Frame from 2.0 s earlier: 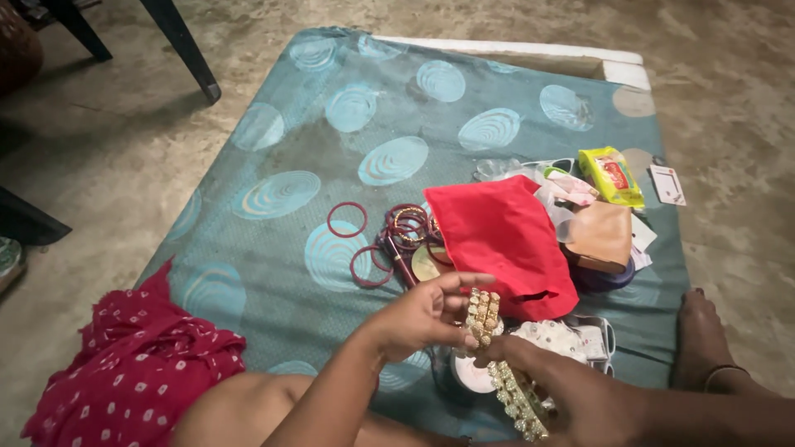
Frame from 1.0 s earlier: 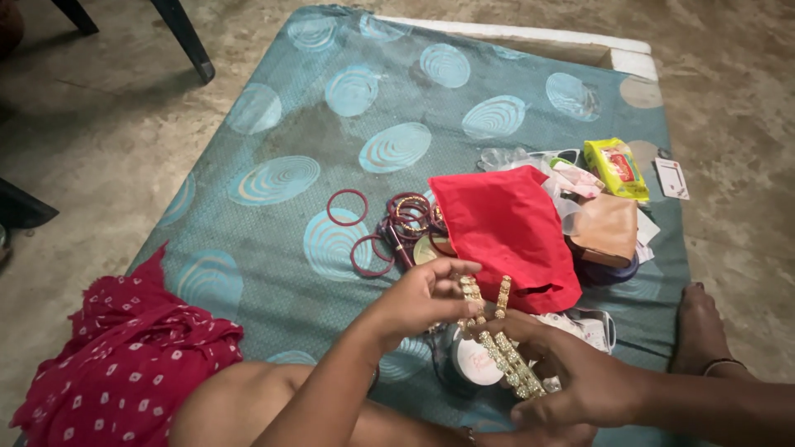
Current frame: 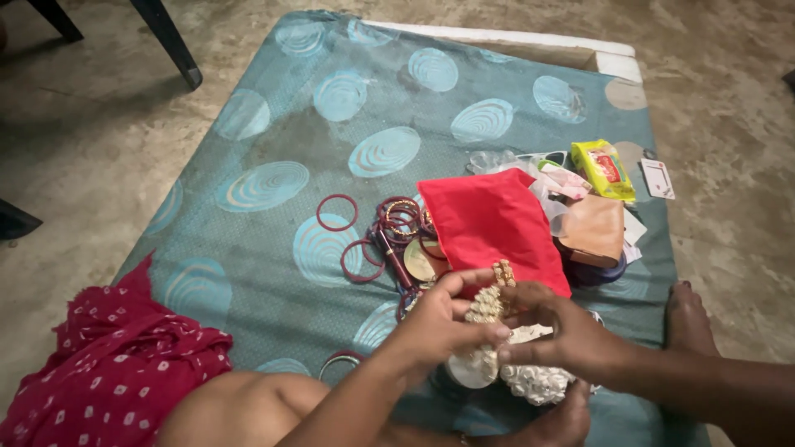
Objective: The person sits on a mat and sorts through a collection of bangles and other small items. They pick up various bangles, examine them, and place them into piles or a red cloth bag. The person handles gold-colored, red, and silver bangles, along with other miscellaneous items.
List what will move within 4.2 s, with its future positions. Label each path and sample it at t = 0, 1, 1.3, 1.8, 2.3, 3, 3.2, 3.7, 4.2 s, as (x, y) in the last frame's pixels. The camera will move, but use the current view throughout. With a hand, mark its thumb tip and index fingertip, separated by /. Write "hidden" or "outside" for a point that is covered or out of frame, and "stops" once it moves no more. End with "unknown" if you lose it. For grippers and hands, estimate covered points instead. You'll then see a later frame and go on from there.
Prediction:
wide pale-gold beaded bangle set: (484, 325) (269, 291) (257, 290) (284, 290) stops
gold studded bangle pair: (504, 278) (479, 304) (488, 297) (495, 307) (511, 314) (485, 310) (471, 292) (417, 295) (396, 361)
red cloth bag: (493, 232) (493, 232) (493, 232) (493, 232) (493, 232) (493, 232) (493, 232) (493, 232) (512, 236)
thin silver-green bangle: (340, 369) (340, 369) (340, 369) (340, 369) (380, 348) (377, 329) stops
left hand: (501, 334)/(494, 279) (303, 273)/(298, 263) (294, 258)/(287, 249) (351, 330)/(350, 325) (361, 322)/(357, 311) (486, 316)/(482, 302) (470, 296)/(469, 285) (412, 290)/(407, 278) (392, 335)/(386, 325)
right hand: (504, 357)/(499, 290) (493, 302)/(488, 296) (501, 299)/(496, 289) (503, 311)/(496, 292) (521, 318)/(509, 297) (505, 344)/(501, 315) (494, 334)/(486, 301) (542, 308)/(480, 286) (533, 292)/(516, 278)

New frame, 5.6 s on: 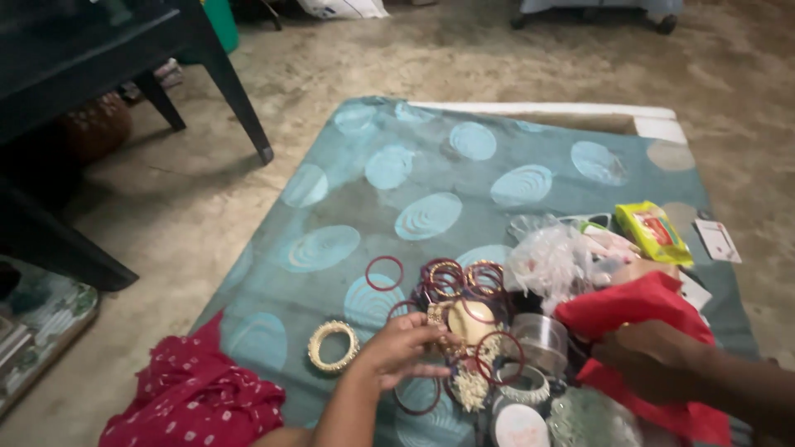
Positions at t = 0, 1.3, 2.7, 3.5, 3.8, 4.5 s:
gold studded bangle pair: (440, 325) (319, 288) stops
red cloth bag: (646, 335) (596, 310) stops
gold bangle with coloured stones: (445, 278) (445, 271) (450, 278) (423, 266) (413, 258) hidden
gold bangle with coloured stones: (484, 277) (485, 267) (474, 258) (410, 258) (400, 253) hidden
left hand: (441, 327)/(445, 329) (442, 313)/(453, 290) (443, 314)/(445, 305) (436, 298)/(441, 280) (425, 280)/(426, 273) (323, 297)/(322, 299)
right hand: (620, 366)/(598, 355) (480, 303)/(484, 289) (483, 267)/(491, 268) (447, 302)/(444, 288) (436, 294)/(437, 283) (392, 339)/(391, 324)

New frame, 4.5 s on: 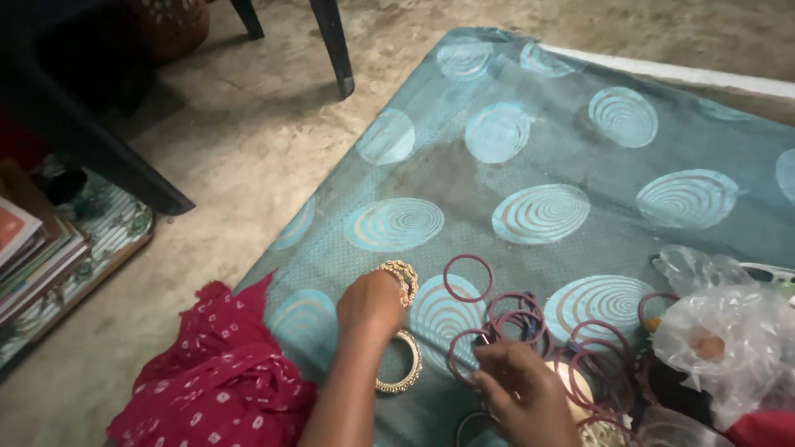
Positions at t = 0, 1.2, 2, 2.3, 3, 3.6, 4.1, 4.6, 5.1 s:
bunch of dark red bangles: (468, 278) (468, 278) (488, 293) (498, 313) (489, 293) (500, 290) (586, 322) (572, 321) (596, 360)
thin silver-green bangle: (478, 431) (478, 431) hidden hidden (589, 334) (617, 351) (635, 360) (601, 352) hidden
left hand: (396, 297)/(394, 297) (436, 306)/(436, 304) (481, 319)/(488, 319) (488, 332)/(486, 324) (501, 316)/(504, 307) (507, 319)/(501, 302) (613, 361)/(568, 277) (602, 369)/(572, 288) (601, 385)/(606, 333)
right hand: (477, 378)/(479, 357) (491, 422)/(482, 394) (566, 360)/(582, 349) (584, 335)/(593, 308) (569, 343)/(585, 318) (603, 370)/(619, 334) (619, 384)/(651, 340) (611, 385)/(624, 340) (650, 367)/(654, 342)

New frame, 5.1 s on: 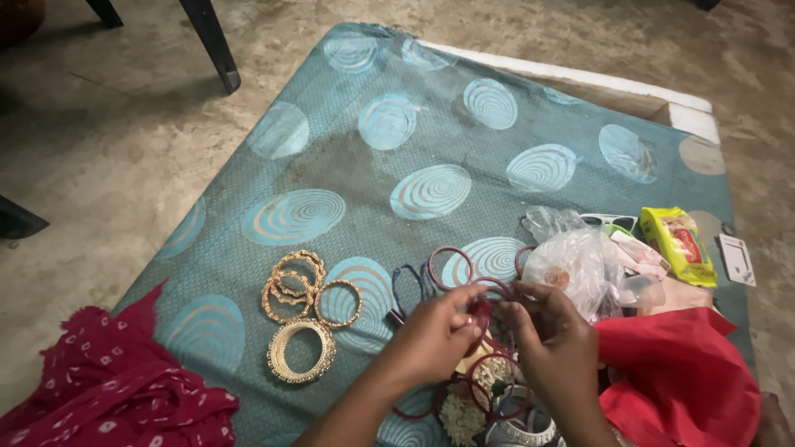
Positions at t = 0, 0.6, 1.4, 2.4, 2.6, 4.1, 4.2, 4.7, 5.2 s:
bunch of dark red bangles: (479, 312) (459, 297) (421, 273) (430, 280) (422, 270) (427, 267) (428, 267) (430, 271) (464, 303)
thin dark red bangle: (416, 395) (416, 395) (416, 395) (416, 395) (416, 395) (406, 394) (408, 381) (474, 298) hidden
left hand: (481, 329)/(484, 287) (461, 301)/(458, 265) (438, 281)/(421, 242) (439, 299)/(436, 263) (430, 281)/(423, 247) (437, 276)/(428, 246) (438, 277)/(429, 246) (439, 279)/(430, 247) (472, 312)/(459, 278)
right hand: (514, 306)/(517, 287) (513, 309)/(514, 295) (486, 318)/(488, 303) (479, 287)/(480, 276) (505, 286)/(507, 276) (425, 371)/(416, 353) (422, 364)/(415, 351) (487, 312)/(489, 310) (485, 330)/(494, 326)

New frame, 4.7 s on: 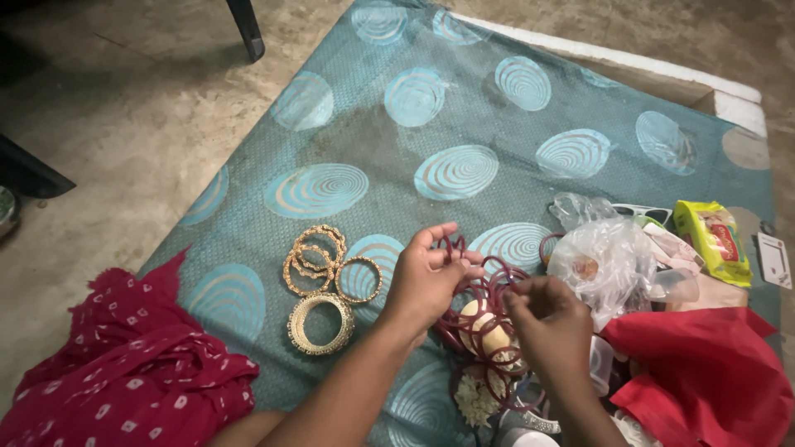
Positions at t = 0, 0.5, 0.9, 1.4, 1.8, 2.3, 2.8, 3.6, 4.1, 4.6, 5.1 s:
bunch of dark red bangles: (453, 252) (489, 289) (487, 314) (465, 317) (417, 296) (424, 285) (435, 282) (440, 264) (446, 268) (445, 269) (451, 274)
left hand: (464, 261)/(455, 228) (498, 297)/(484, 261) (512, 327)/(487, 283) (483, 319)/(477, 286) (438, 291)/(437, 259) (440, 286)/(438, 257) (453, 283)/(450, 256) (455, 275)/(451, 241) (466, 270)/(459, 240) (466, 270)/(453, 236) (467, 278)/(458, 243)
right hand: (510, 297)/(512, 296) (510, 316)/(519, 312) (510, 353)/(521, 341) (536, 341)/(546, 330) (472, 371)/(476, 354) (467, 328)/(461, 302) (493, 315)/(497, 311) (472, 346)/(470, 339) (504, 308)/(505, 292) (482, 337)/(487, 315) (486, 336)/(490, 322)

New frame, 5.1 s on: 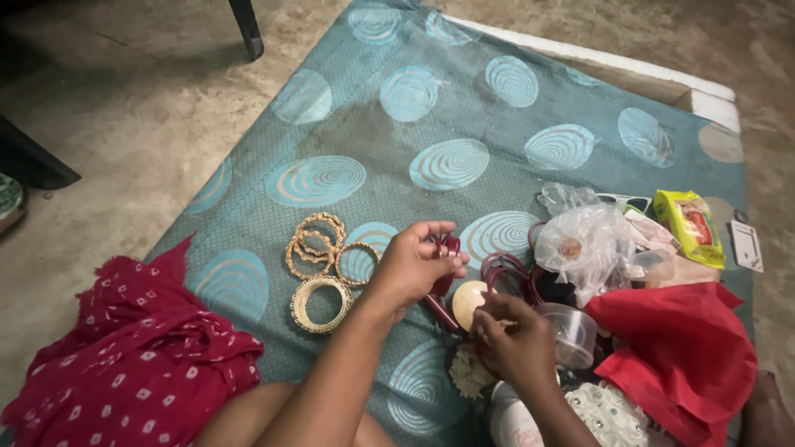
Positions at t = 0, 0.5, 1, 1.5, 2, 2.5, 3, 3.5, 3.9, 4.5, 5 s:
bunch of dark red bangles: (445, 257) (472, 270) (466, 265) (465, 267) (466, 268) (474, 270) (460, 261) (459, 261) (466, 262) (458, 260) (478, 271)
left hand: (459, 259)/(452, 228) (485, 287)/(479, 243) (479, 290)/(478, 245) (479, 286)/(476, 248) (480, 289)/(478, 252) (491, 286)/(486, 251) (473, 276)/(470, 238) (475, 267)/(470, 240) (481, 275)/(474, 240) (473, 274)/(472, 242) (494, 290)/(485, 252)
right hand: (478, 316)/(481, 303) (485, 303)/(497, 280) (496, 306)/(500, 288) (504, 343)/(505, 335) (471, 352)/(490, 351) (513, 300)/(517, 302) (475, 351)/(489, 335) (504, 315)/(508, 310) (494, 308)/(501, 299) (483, 353)/(496, 347) (494, 306)/(489, 295)

